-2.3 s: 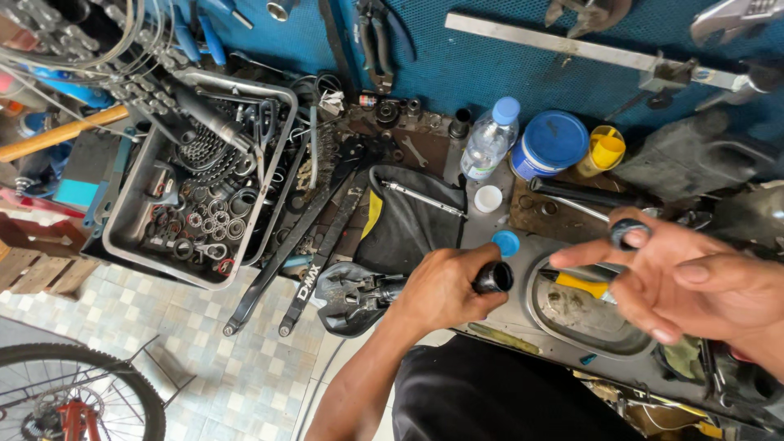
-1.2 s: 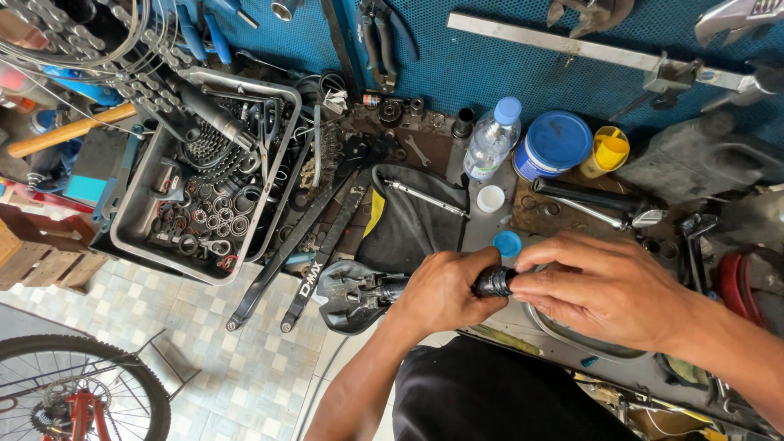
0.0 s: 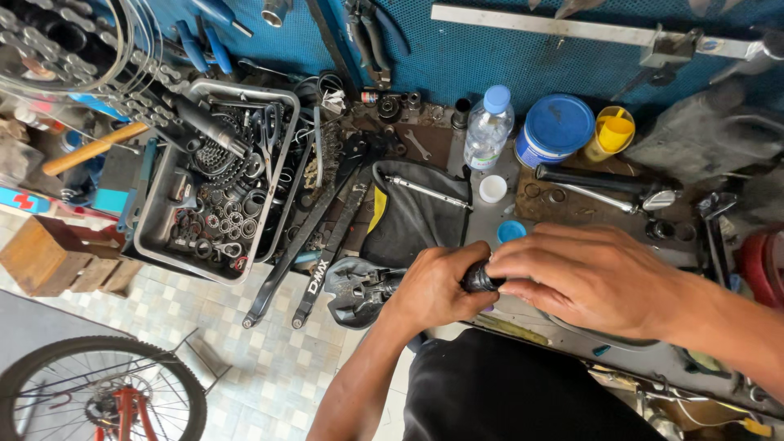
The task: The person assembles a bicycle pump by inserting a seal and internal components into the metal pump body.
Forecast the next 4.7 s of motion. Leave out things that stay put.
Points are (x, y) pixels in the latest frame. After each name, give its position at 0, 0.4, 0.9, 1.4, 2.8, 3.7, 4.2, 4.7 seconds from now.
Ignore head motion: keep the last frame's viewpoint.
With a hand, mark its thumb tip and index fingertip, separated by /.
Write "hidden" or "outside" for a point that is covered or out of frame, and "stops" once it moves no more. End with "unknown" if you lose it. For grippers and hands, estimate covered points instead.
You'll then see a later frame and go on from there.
black metal tube (seatpost) with saddle attached: (474, 277) (475, 275) (489, 274) (501, 286) (482, 286) (486, 292) (473, 265) (410, 273)
black seal ring: (488, 276) (493, 272) (508, 269) (518, 284) (492, 284) hidden hidden hidden
left hand: (490, 296)/(487, 265) (504, 298)/(486, 268) (499, 286)/(489, 253) (503, 300)/(492, 269) (503, 296)/(486, 273) (518, 313)/(489, 282) (521, 285)/(484, 252) (457, 266)/(429, 286)
right hand: (511, 298)/(497, 271) (515, 293)/(500, 262) (524, 288)/(504, 258) (539, 304)/(515, 270) (537, 291)/(498, 274) (505, 263)/(482, 254) (494, 247)/(464, 237) (466, 266)/(433, 229)

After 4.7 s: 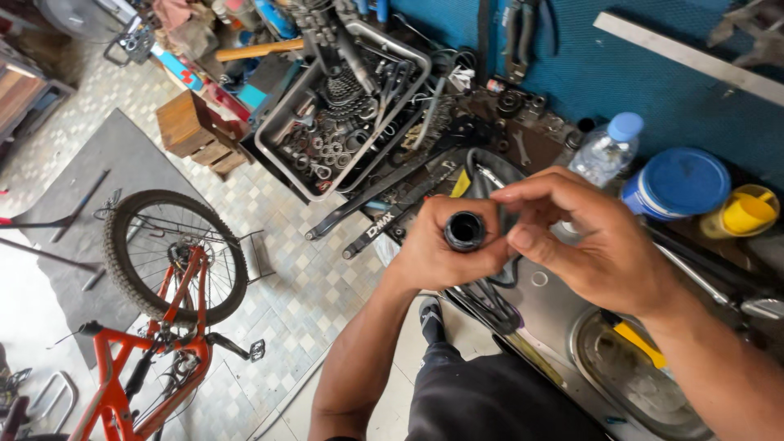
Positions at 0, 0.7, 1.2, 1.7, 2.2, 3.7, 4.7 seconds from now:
black metal tube (seatpost) with saddle attached: (464, 233) (470, 251) (490, 246) (498, 244) (499, 242) (519, 239) (537, 243)
left hand: (508, 245)/(475, 251) (510, 279)/(481, 272) (532, 281)/(504, 272) (536, 272)/(533, 249) (535, 264)/(526, 257) (542, 238)/(538, 229) (562, 251)/(556, 231)
right hand: (517, 240)/(502, 202) (509, 269)/(502, 228) (509, 287)/(507, 261) (512, 271)/(511, 240) (512, 254)/(512, 236) (551, 223)/(499, 200) (571, 236)/(508, 214)

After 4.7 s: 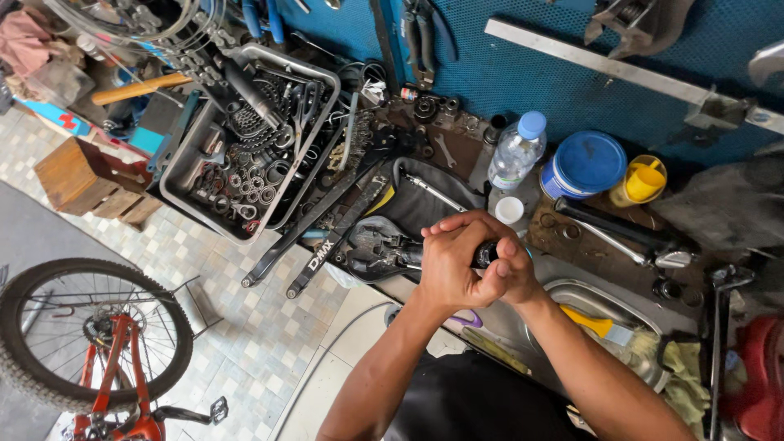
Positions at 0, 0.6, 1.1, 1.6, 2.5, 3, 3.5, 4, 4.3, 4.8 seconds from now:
white plastic ring bushing: hidden hidden hidden hidden hidden hidden hidden (539, 263) (592, 255) (618, 253)
left hand: (507, 259)/(497, 238) (506, 248)/(497, 236) (534, 266)/(500, 224) (520, 254)/(491, 236) (508, 255)/(486, 241) (517, 244)/(484, 245) (518, 249)/(488, 250) (524, 251)/(493, 255) stops
right hand: (512, 246)/(449, 227) (510, 233)/(461, 225) (526, 221)/(492, 208) (494, 250)/(514, 239) (507, 253)/(511, 248) (503, 254)/(500, 250) (511, 272)/(512, 262) (555, 263)/(555, 254) (619, 261)/(612, 247) (655, 258)/(630, 244)

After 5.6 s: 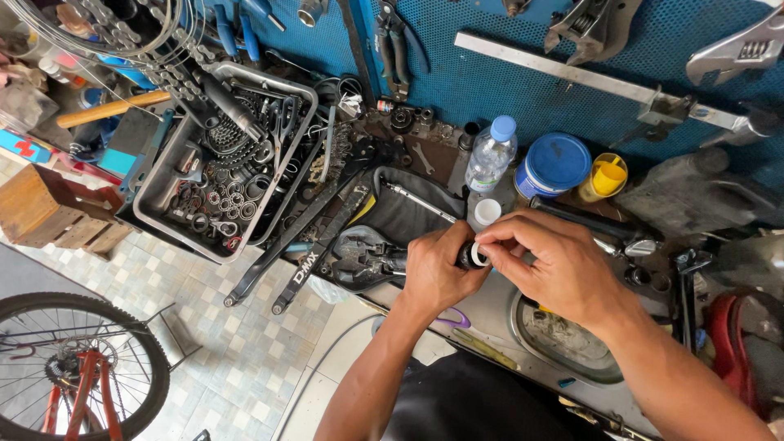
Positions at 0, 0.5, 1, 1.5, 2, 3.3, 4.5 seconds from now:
black metal tube (seatpost) with saddle attached: (467, 256) (466, 260) (462, 256) (459, 253) (459, 263) (486, 292) (486, 294)
left hand: (490, 254)/(469, 245) (482, 258)/(467, 247) (487, 256)/(464, 246) (483, 259)/(462, 249) (477, 263)/(466, 254) (482, 298)/(482, 275) (485, 302)/(478, 282)
right hand: (484, 255)/(483, 234) (480, 264)/(479, 248) (484, 263)/(470, 242) (486, 247)/(478, 245) (481, 266)/(481, 263) (536, 308)/(536, 294) (527, 307)/(527, 287)

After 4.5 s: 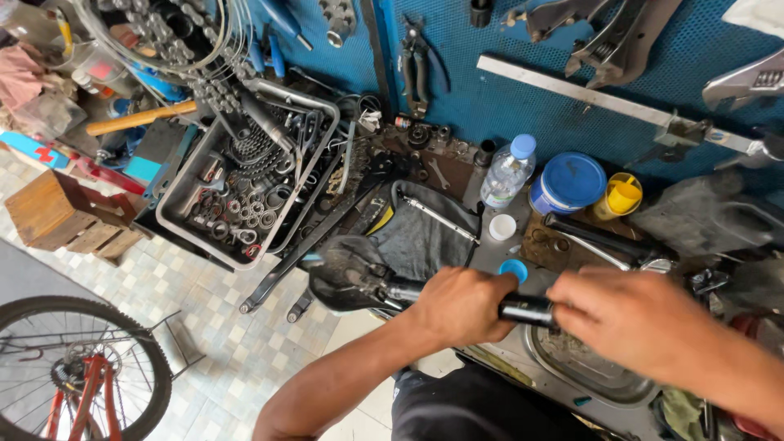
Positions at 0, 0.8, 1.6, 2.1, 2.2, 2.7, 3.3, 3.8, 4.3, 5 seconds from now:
black metal tube (seatpost) with saddle attached: (514, 307) (404, 225) (423, 247) (487, 290) (487, 300) (531, 309) (536, 305) (540, 305) (548, 310) (559, 308)
left hand: (514, 315)/(505, 295) (351, 144)/(354, 168) (401, 172)/(393, 201) (500, 295)/(489, 277) (500, 300)/(489, 284) (539, 299)/(532, 290) (537, 307)/(544, 283) (550, 301)/(537, 288) (545, 314)/(556, 288) (552, 315)/(562, 288)
right hand: (558, 321)/(558, 301) (468, 306)/(484, 245) (498, 333)/(499, 288) (521, 294)/(519, 242) (552, 274)/(546, 229) (613, 335)/(604, 301) (607, 347)/(585, 301) (633, 348)/(585, 300) (629, 365)/(595, 312) (631, 362)/(609, 314)

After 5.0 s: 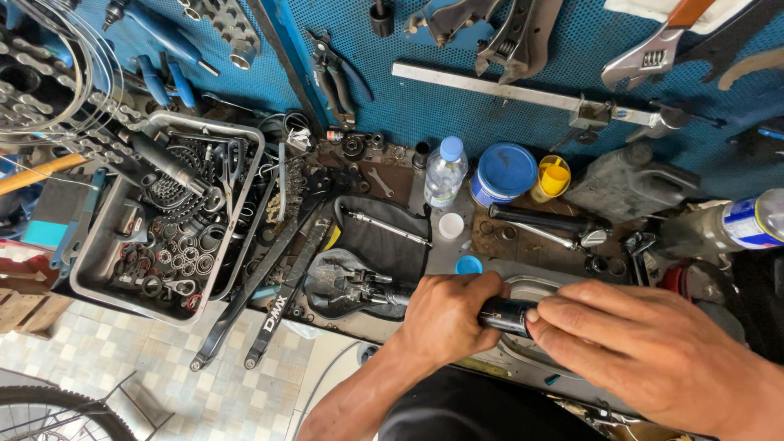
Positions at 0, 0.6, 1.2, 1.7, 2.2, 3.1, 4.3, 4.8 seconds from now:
black metal tube (seatpost) with saddle attached: (500, 314) (495, 302) (506, 306) (508, 321) (498, 334) (470, 261) (458, 241) (460, 245)
left hand: (495, 321)/(500, 294) (490, 307)/(495, 283) (505, 311)/(501, 288) (500, 324)/(508, 297) (493, 337)/(492, 312) (505, 273)/(495, 248) (498, 257)/(497, 228) (497, 268)/(487, 251)
right hand: (564, 364)/(537, 322) (565, 301)/(553, 271) (558, 328)/(531, 291) (561, 349)/(516, 312) (537, 360)/(503, 323) (572, 272)/(545, 208) (451, 285)/(513, 253) (454, 285)/(503, 255)

